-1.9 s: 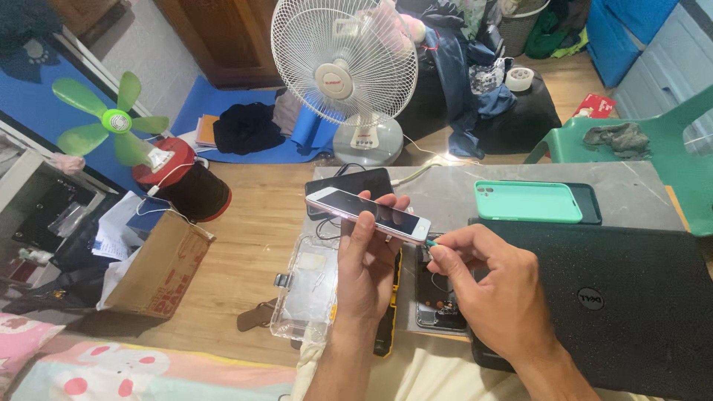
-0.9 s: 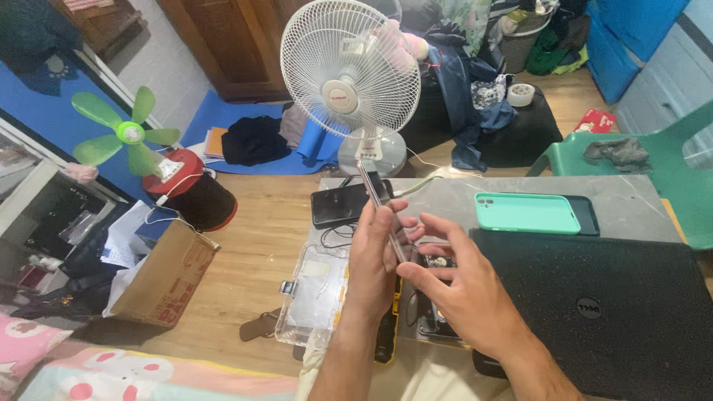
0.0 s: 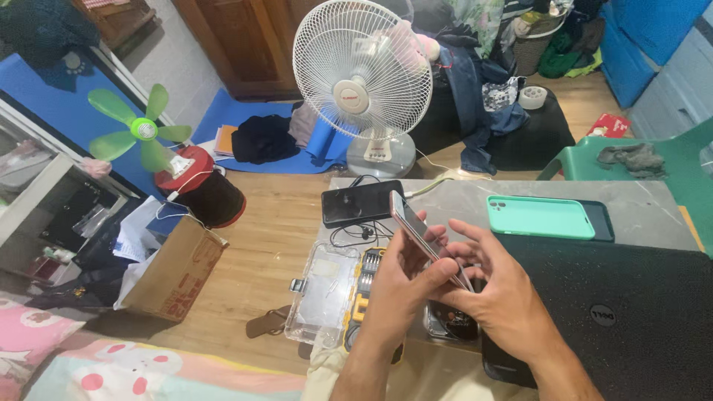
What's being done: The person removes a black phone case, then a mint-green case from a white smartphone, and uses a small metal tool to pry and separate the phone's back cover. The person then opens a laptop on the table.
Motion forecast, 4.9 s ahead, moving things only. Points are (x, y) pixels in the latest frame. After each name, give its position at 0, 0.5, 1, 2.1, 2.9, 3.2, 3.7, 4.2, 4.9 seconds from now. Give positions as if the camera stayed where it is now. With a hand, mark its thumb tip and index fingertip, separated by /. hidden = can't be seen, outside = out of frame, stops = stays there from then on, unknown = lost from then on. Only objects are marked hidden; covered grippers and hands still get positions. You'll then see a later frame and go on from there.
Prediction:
white smartphone: (429, 245) (389, 241) (364, 236) (399, 231) (412, 233) (413, 232) (414, 228) (409, 217) (379, 219)
left hand: (449, 264)/(421, 213) (382, 247)/(391, 221) (325, 241)/(387, 216) (358, 222)/(402, 221) (379, 235)/(405, 210) (381, 234)/(404, 210) (384, 234)/(405, 215) (392, 223)/(391, 194) (393, 215)/(378, 207)
right hand: (432, 291)/(451, 226) (408, 300)/(420, 234) (380, 302)/(405, 229) (425, 245)/(411, 227) (462, 232)/(422, 227) (461, 232)/(423, 225) (465, 231)/(426, 221) (449, 234)/(427, 216) (424, 243)/(407, 225)

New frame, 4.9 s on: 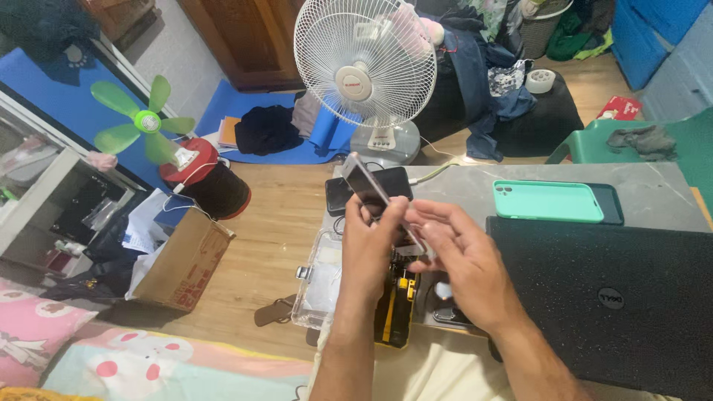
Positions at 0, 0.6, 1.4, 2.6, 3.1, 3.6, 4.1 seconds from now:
white smartphone: (384, 204) (376, 213) (369, 216) (394, 226) (393, 226) (380, 217) (366, 205)
black charging cable with teal plug: hidden hidden hidden (416, 288) (416, 288) (416, 288) (415, 243)
left hand: (399, 200)/(383, 192) (371, 206)/(375, 193) (357, 214)/(399, 197) (352, 209)/(400, 195) (352, 207)/(406, 201) (335, 202)/(398, 190) (325, 205)/(379, 180)
right hand: (431, 228)/(414, 210) (409, 262)/(404, 231) (398, 273)/(399, 244) (404, 209)/(399, 201) (408, 212)/(403, 198) (435, 211)/(441, 204) (418, 246)/(407, 261)

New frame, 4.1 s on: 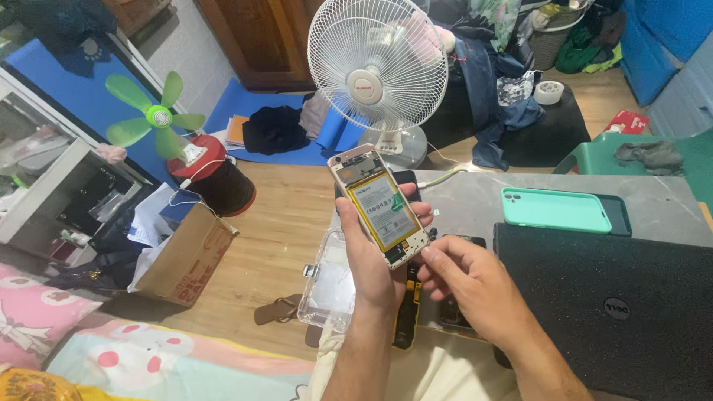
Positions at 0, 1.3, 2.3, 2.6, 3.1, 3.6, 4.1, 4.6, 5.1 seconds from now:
white smartphone: (379, 206) (372, 214) (385, 207) (383, 208) (363, 204) (390, 215) (392, 222) (403, 213) (410, 217)
black charging cable with teal plug: (428, 245) (425, 249) (435, 248) (434, 248) (425, 244) (441, 240) hidden hidden hidden
left hand: (338, 205)/(392, 183) (334, 218)/(395, 196) (344, 207)/(400, 183) (345, 209)/(398, 185) (325, 208)/(375, 178) (353, 209)/(415, 197) (366, 215)/(413, 205) (370, 209)/(412, 206) (357, 207)/(397, 187)
right hand: (428, 250)/(416, 264) (431, 255)/(425, 261) (438, 245)/(425, 259) (437, 249)/(428, 260) (436, 255)/(428, 258) (452, 243)/(443, 244) (416, 274)/(429, 245) (435, 259)/(434, 239) (471, 235)/(464, 250)

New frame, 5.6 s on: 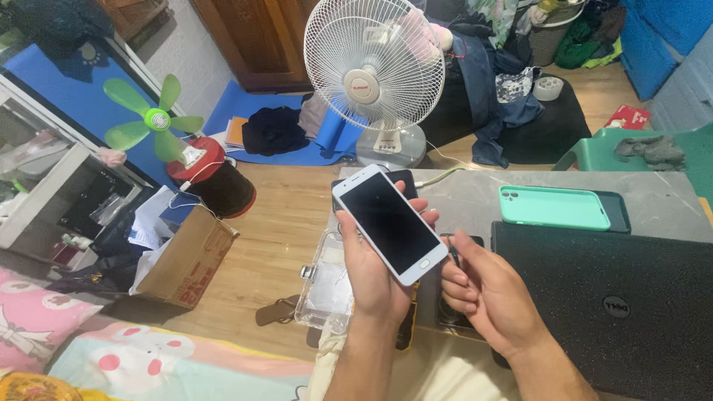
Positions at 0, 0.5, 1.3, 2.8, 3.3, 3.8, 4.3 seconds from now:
white smartphone: (390, 224) (381, 223) (377, 219) (365, 218) stops
left hand: (337, 215)/(400, 187) (353, 213)/(386, 184) (325, 213)/(383, 177) (312, 214)/(369, 179) stops
right hand: (462, 234)/(445, 254) (444, 248)/(427, 249) (456, 244)/(432, 245) (443, 259)/(435, 250) stops

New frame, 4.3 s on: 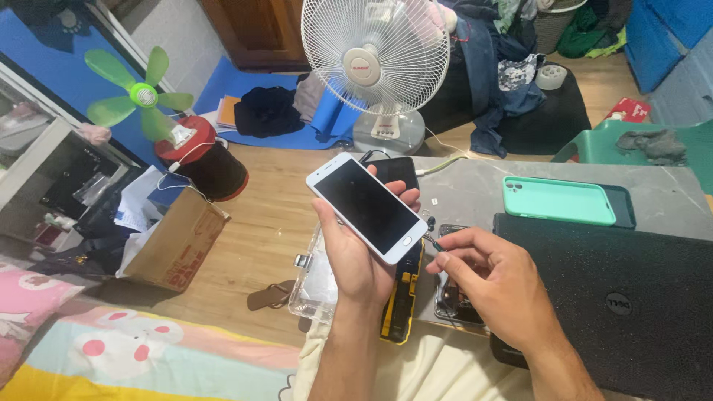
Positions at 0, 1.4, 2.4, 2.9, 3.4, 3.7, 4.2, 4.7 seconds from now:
white smartphone: (367, 207) (358, 214) (355, 221) (360, 209) (386, 192) (386, 189) (385, 190) (385, 200)
black charging cable with teal plug: (436, 245) (407, 247) (410, 260) (419, 253) (437, 246) (435, 245) (438, 242) (448, 242)
left hand: (312, 203)/(372, 169) (306, 221)/(357, 185) (309, 233)/(351, 188) (321, 226)/(355, 179) (351, 196)/(392, 164) (351, 193)/(392, 159) (395, 220)/(396, 162) (415, 219)/(379, 163)
right hand: (440, 256)/(438, 248) (419, 260)/(423, 247) (420, 271)/(426, 263) (428, 264)/(429, 258) (435, 253)/(437, 245) (436, 250)/(435, 242) (441, 248)/(435, 244) (450, 245)/(445, 251)

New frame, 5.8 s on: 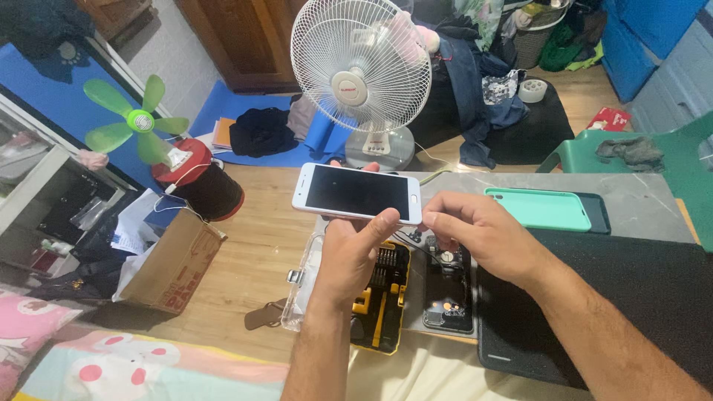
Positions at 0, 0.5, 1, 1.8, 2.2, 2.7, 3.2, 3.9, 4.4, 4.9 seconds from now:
white smartphone: (358, 194) (351, 189) (365, 176) (453, 177) (458, 196) (479, 233) (492, 286) (346, 235) (344, 252) (348, 256)
black charging cable with teal plug: (422, 225) (420, 215) (424, 216) (428, 217) (427, 230) (446, 280) (436, 322) (331, 287) (320, 317) (314, 312)
left hand: (389, 216)/(347, 165) (387, 213)/(331, 158) (404, 205)/(353, 145) (440, 175)/(451, 172) (443, 195)/(449, 188) (458, 233)/(462, 223) (471, 282)/(483, 263) (330, 243)/(332, 228) (328, 256)/(331, 243) (331, 258)/(336, 237)
right hand: (428, 218)/(427, 234) (428, 215)/(420, 219) (429, 228)/(421, 176) (466, 193)/(477, 168) (483, 195)/(493, 172) (496, 201)/(501, 178) (507, 253)/(516, 252) (468, 237)/(471, 227) (465, 240)/(467, 232) (466, 244)/(468, 235)

